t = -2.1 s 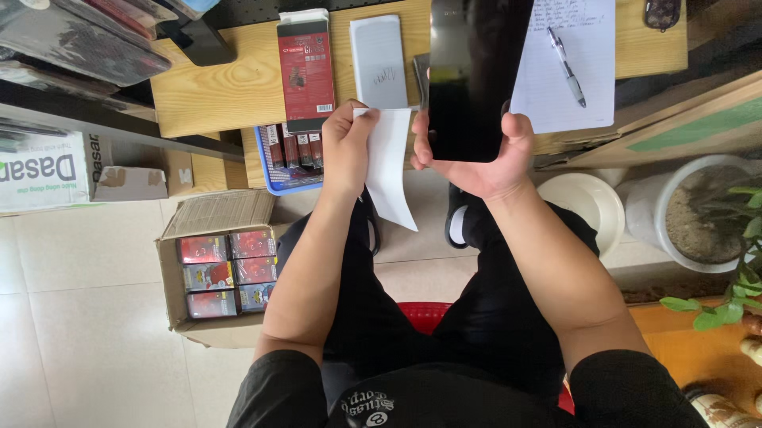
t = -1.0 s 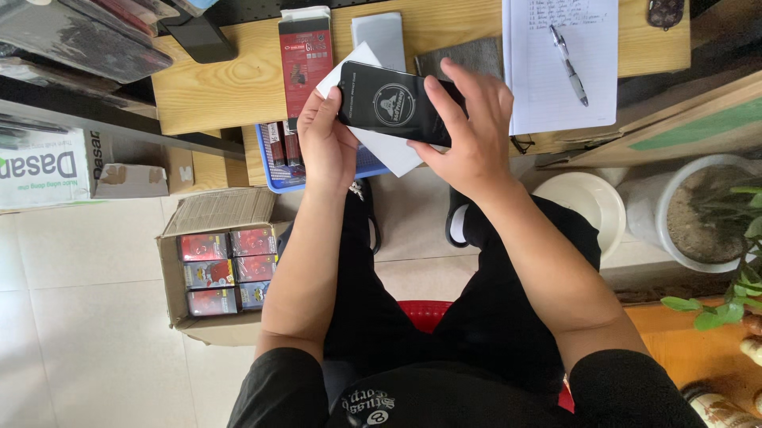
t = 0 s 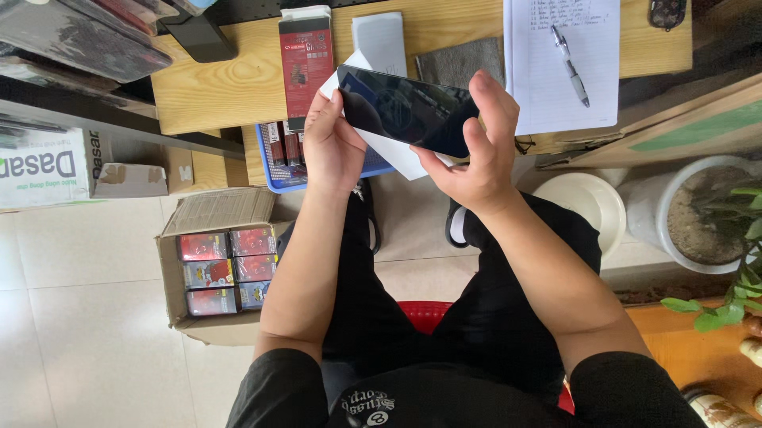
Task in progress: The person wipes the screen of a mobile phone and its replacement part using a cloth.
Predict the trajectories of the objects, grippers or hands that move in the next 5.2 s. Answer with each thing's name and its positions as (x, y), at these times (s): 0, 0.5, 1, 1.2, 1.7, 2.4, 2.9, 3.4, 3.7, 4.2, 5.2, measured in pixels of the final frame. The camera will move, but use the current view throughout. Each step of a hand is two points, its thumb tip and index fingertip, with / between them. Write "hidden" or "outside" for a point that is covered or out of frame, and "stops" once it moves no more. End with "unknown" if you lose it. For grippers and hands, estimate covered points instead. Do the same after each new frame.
black glass screen protector: (407, 111) (408, 110) (408, 111) (407, 111) (407, 111) (408, 111) (408, 111) (408, 100) (417, 108) (510, 58) (497, 67)
plain white paper sleeve: (379, 137) (380, 137) (381, 138) (381, 138) (382, 138) (383, 140) (383, 139) (384, 134) (387, 141) (398, 106) (414, 126)
left hand: (339, 100)/(345, 81) (339, 100)/(345, 81) (339, 100)/(345, 81) (339, 100)/(344, 83) (339, 100)/(342, 83) (339, 100)/(346, 82) (341, 101)/(345, 83) (336, 101)/(341, 83) (349, 105)/(354, 113) (388, 115)/(380, 124) (415, 134)/(416, 132)
right hand: (413, 139)/(472, 129) (417, 136)/(474, 128) (415, 138)/(469, 130) (417, 137)/(471, 132) (417, 138)/(471, 134) (416, 139)/(471, 133) (415, 141)/(471, 133) (429, 121)/(453, 93) (422, 138)/(438, 74) (482, 109)/(492, 61) (471, 130)/(497, 53)

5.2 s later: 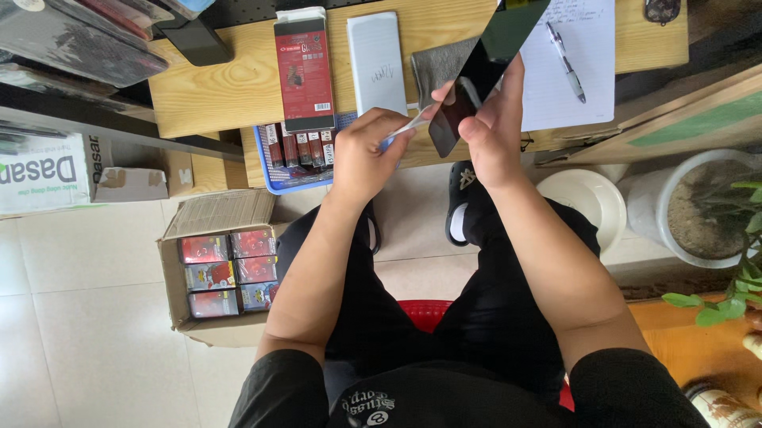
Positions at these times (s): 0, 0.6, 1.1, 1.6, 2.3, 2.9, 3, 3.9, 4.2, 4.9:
black glass screen protector: (488, 65) (511, 54) (497, 58) (472, 99) hidden hidden hidden hidden hidden hidden
plain white paper sleeve: (408, 126) (410, 118) (416, 122) (419, 134) (408, 152) (380, 131) (377, 135) (446, 135) (438, 143) (408, 168)
left hand: (410, 134)/(410, 132) (405, 128)/(407, 123) (405, 134)/(417, 123) (425, 144)/(422, 143) (413, 124)/(414, 130) (365, 95)/(366, 105) (347, 94)/(359, 106) (431, 148)/(424, 154) (428, 148)/(430, 156) (402, 124)/(402, 143)
right hand: (464, 129)/(489, 51) (497, 99)/(497, 55) (452, 109)/(496, 51) (482, 104)/(582, 36) (410, 132)/(413, 97) (384, 195)/(383, 184) (378, 199)/(391, 210) (465, 86)/(456, 99) (464, 83)/(477, 116) (428, 104)/(432, 116)

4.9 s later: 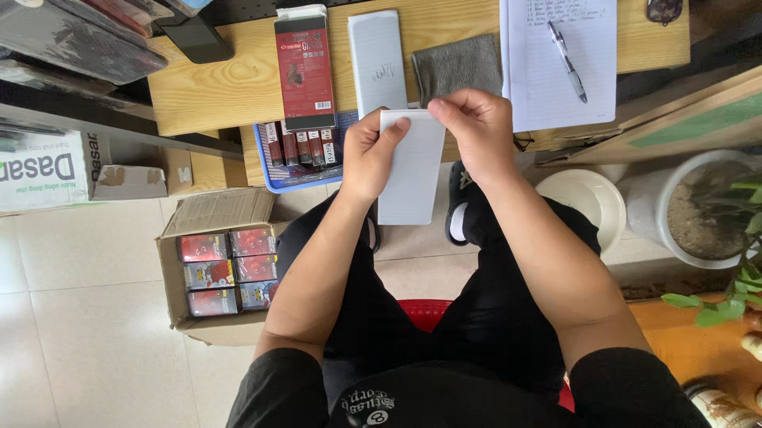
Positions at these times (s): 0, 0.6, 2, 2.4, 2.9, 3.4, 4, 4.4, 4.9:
plain white paper sleeve: (410, 166) (359, 134) (303, 66) (302, 65) (300, 71) stops
white paper sleeve with handwriting: (377, 63) (377, 63) (377, 63) (377, 63) (377, 63) (379, 68) (393, 91) (361, 129) (382, 139)
left hand: (404, 123)/(404, 142) (290, 86)/(326, 89) (333, 108)/(301, 85) (339, 104)/(303, 83) (380, 111)/(380, 126) (382, 116)/(392, 131) (402, 140)/(404, 141) (315, 101)/(390, 89) (347, 115)/(423, 119)
right hand: (430, 103)/(434, 115) (384, 171)/(393, 192) (393, 166)/(394, 159) (393, 170)/(394, 160) (412, 146)/(416, 138) (412, 153)/(410, 143) (413, 124)/(414, 135) (390, 169)/(388, 184) (378, 178)/(380, 184)

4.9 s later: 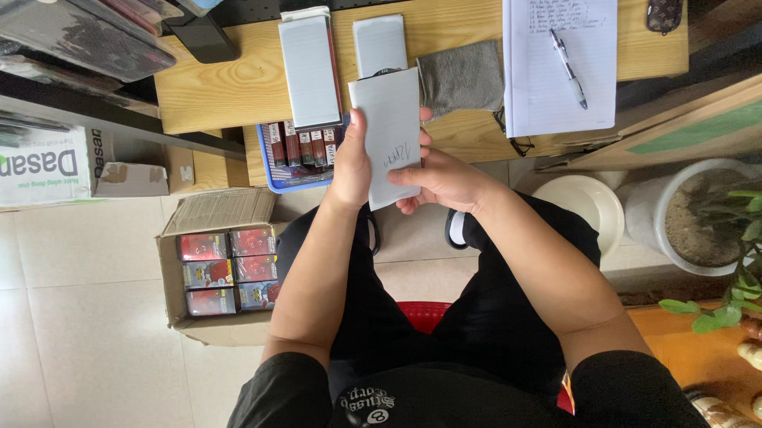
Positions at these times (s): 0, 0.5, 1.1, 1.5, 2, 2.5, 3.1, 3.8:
white paper sleeve with handwriting: (389, 138) (383, 148) (437, 198) (444, 207) (446, 202) (425, 247) (382, 224) (375, 222)
black glass screen protector: (386, 71) (377, 70) (459, 126) (483, 118) (505, 103) (429, 176) (408, 162) (402, 159)
left hand: (354, 116)/(427, 121) (352, 109)/(419, 115) (407, 156)/(481, 176) (427, 170)/(495, 181) (428, 157)/(495, 179) (396, 132)/(463, 144) (374, 126)/(424, 116) (367, 123)/(413, 105)
right hand: (382, 178)/(384, 184) (434, 133)/(419, 128) (503, 141)/(442, 95) (552, 79)/(489, 52) (586, 46)/(532, 20) (471, 102)/(430, 99) (427, 141)/(416, 97) (419, 157)/(403, 106)

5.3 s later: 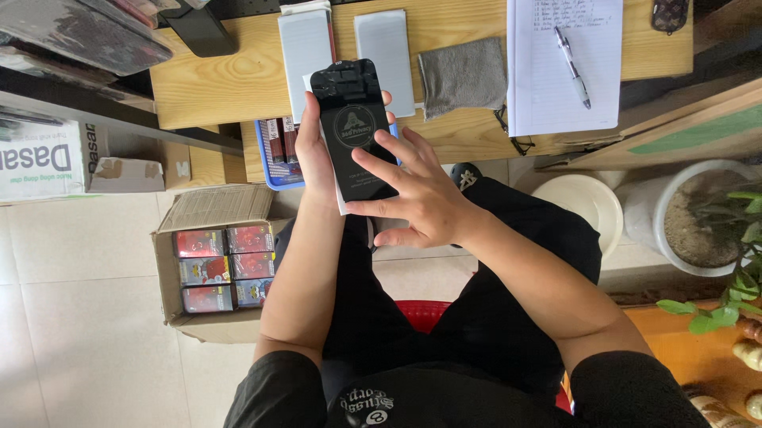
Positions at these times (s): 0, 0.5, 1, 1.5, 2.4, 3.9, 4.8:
white paper sleeve with handwriting: (339, 200) (366, 220) (377, 214) (359, 104) (390, 221) (368, 207) (351, 212)
black glass screen protector: (355, 131) (396, 155) (410, 168) (389, 152) (414, 174) (356, 137) (375, 150)
left hand: (306, 96)/(383, 91) (365, 116)/(421, 105) (393, 130)/(436, 127) (354, 116)/(405, 93) (397, 127)/(440, 117) (311, 99)/(376, 96) (328, 104)/(396, 110)
right hand: (372, 253)/(345, 216) (406, 188)/(381, 142) (426, 154)/(424, 93) (388, 212)/(362, 161) (418, 161)/(407, 101) (403, 198)/(378, 140) (408, 174)/(386, 126)

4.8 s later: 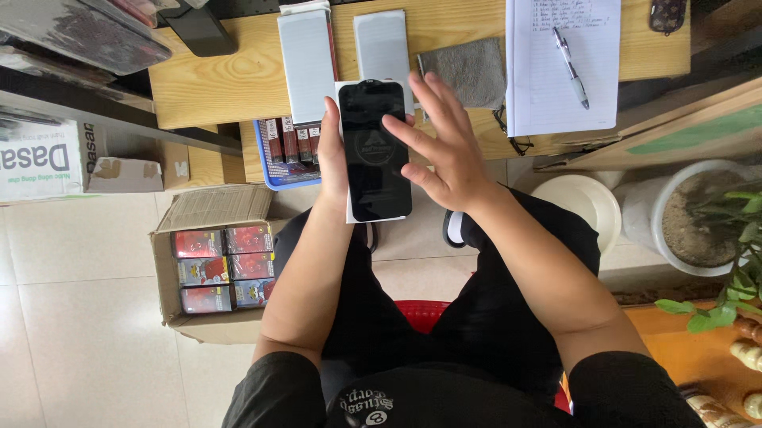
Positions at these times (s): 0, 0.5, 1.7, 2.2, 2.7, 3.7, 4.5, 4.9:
white paper sleeve with handwriting: (351, 212) (356, 205) (354, 209) (338, 189) (357, 182) stops
black glass screen protector: (375, 150) (346, 136) (370, 147) (337, 133) (329, 133) (315, 130) stops
left hand: (328, 104)/(396, 110) (294, 100)/(369, 94) (326, 97)/(392, 102) (284, 98)/(354, 89) (274, 119)/(329, 96) (257, 120)/(305, 95) (259, 129)/(303, 101) (260, 131)/(312, 99)
right hand: (408, 174)/(386, 125) (389, 222)/(359, 173) (371, 227)/(345, 181) (371, 255)/(339, 210) (370, 237)/(344, 198) (387, 198)/(369, 158) (372, 218)/(352, 177) (367, 232)/(346, 190)

